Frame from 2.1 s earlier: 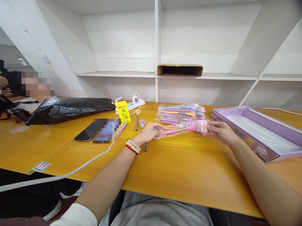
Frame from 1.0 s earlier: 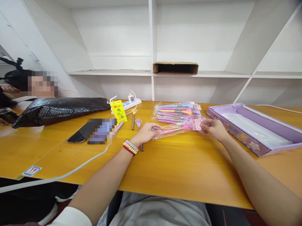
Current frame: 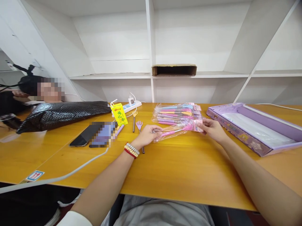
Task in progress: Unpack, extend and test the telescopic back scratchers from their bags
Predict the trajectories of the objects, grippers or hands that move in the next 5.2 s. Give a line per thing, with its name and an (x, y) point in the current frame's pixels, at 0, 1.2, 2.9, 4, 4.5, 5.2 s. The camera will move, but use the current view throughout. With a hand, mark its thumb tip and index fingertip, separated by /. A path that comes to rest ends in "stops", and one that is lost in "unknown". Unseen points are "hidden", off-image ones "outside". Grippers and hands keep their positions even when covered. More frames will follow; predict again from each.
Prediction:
left hand: (164, 134)/(164, 131) (165, 135)/(164, 133) (165, 134)/(164, 132) (163, 130)/(162, 129) (173, 140)/(173, 143) (165, 132)/(164, 131)
right hand: (198, 124)/(198, 126) (199, 124)/(203, 126) (197, 123)/(200, 127) (200, 121)/(197, 122) (185, 129)/(184, 135) (208, 114)/(204, 118)

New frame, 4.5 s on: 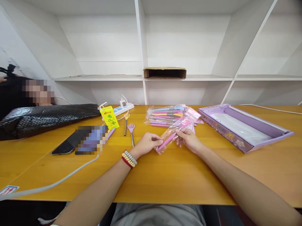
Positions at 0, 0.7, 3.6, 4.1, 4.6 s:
pink back scratcher in clear bag: (176, 131) (175, 129) (169, 124) stops
left hand: (165, 142)/(165, 145) (157, 135)/(156, 133) unknown
right hand: (176, 131)/(175, 137) (197, 116)/(194, 119) unknown

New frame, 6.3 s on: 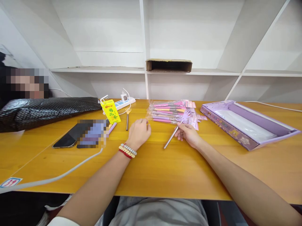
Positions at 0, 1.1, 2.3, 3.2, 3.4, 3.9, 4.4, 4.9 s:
metal back scratcher with purple claw: (176, 131) (174, 132) (175, 131) (177, 126) stops
left hand: (148, 125)/(147, 125) (118, 127)/(116, 126) (147, 121)/(150, 113) (162, 133)/(160, 135) (161, 131)/(158, 134) (160, 132)/(158, 134) (159, 130)/(160, 129) (158, 132)/(159, 131)
right hand: (178, 123)/(179, 131) (177, 125)/(176, 132) (176, 125)/(175, 131) (182, 122)/(178, 124) (186, 121)/(178, 123) stops

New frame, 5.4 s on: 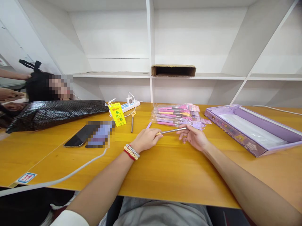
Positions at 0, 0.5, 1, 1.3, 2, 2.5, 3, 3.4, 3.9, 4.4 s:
metal back scratcher with purple claw: (183, 129) (181, 126) (182, 132) (181, 133) (182, 137) stops
yellow handle grip: (157, 134) (153, 131) (152, 130) (152, 131) (160, 137) (162, 138) (161, 140) (161, 138) (163, 140) (164, 140)
left hand: (162, 136)/(162, 135) (158, 132)/(156, 131) (156, 132)/(147, 133) (156, 134)/(148, 133) (167, 140)/(153, 141) (167, 141)/(155, 142) (167, 142)/(154, 145) (164, 141)/(159, 139) (167, 143)/(159, 144) (166, 142)/(161, 142)
right hand: (187, 125)/(180, 127) (191, 122)/(189, 123) (186, 132)/(185, 131) (184, 135)/(184, 136) (177, 138)/(177, 141) (177, 139)/(177, 141) (176, 140)/(175, 141) stops

